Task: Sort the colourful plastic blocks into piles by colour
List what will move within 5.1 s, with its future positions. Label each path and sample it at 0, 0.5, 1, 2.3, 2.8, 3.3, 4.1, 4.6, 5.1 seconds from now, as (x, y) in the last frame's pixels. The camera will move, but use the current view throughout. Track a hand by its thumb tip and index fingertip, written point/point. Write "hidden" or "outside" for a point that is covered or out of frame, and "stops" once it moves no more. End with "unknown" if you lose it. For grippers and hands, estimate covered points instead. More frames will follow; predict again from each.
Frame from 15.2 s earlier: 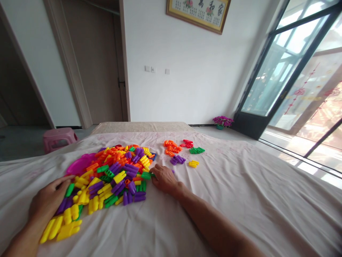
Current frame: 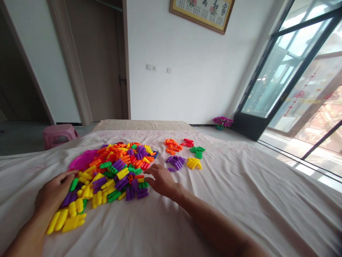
small orange block: (139, 176) (149, 172) (143, 172) hidden hidden hidden hidden hidden hidden
orange block: hidden hidden hidden (148, 160) (171, 145) hidden hidden hidden hidden
orange block: hidden hidden hidden hidden (150, 159) (150, 159) (165, 144) hidden hidden
right hand: (147, 179)/(145, 174) (144, 177)/(146, 176) (143, 175)/(141, 171) (150, 157)/(149, 157) (173, 144)/(172, 145) (153, 159)/(154, 155) (168, 145)/(168, 147) (160, 151)/(158, 149) (154, 155)/(152, 155)

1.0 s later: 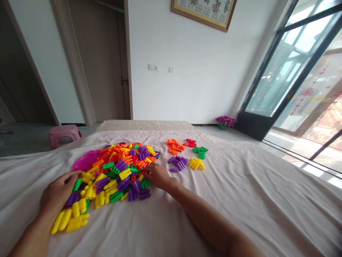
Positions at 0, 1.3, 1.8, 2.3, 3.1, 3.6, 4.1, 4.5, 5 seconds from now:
orange block: hidden (149, 160) (173, 145) hidden hidden hidden hidden hidden hidden
orange block: hidden hidden (152, 159) (152, 159) (167, 144) hidden hidden hidden hidden
right hand: (145, 175)/(143, 172) (152, 158)/(151, 158) (175, 145)/(174, 145) (155, 159)/(156, 156) (170, 145)/(170, 147) (162, 151)/(160, 150) (156, 156)/(154, 155) stops

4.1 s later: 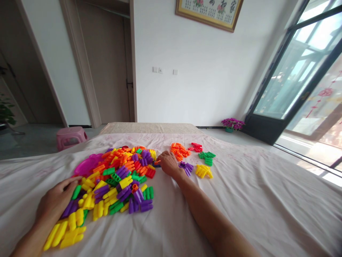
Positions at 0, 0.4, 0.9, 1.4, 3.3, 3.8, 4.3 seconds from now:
orange block: hidden hidden hidden hidden (145, 168) (145, 168) (162, 155)
right hand: (160, 162)/(158, 161) (159, 162)/(158, 161) (157, 162)/(158, 160) (159, 160)/(158, 159) (182, 149)/(182, 141) (143, 171)/(149, 168) (164, 157)/(163, 154)

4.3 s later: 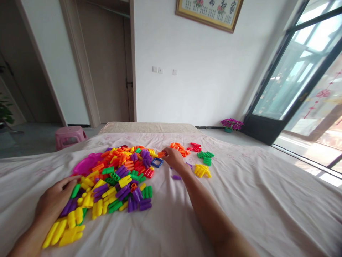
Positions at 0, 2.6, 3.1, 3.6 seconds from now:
purple block: hidden (147, 170) (161, 162) (171, 166)
right hand: (163, 157)/(162, 153) (158, 167)/(158, 165) (164, 164)/(164, 163) (172, 163)/(169, 163)

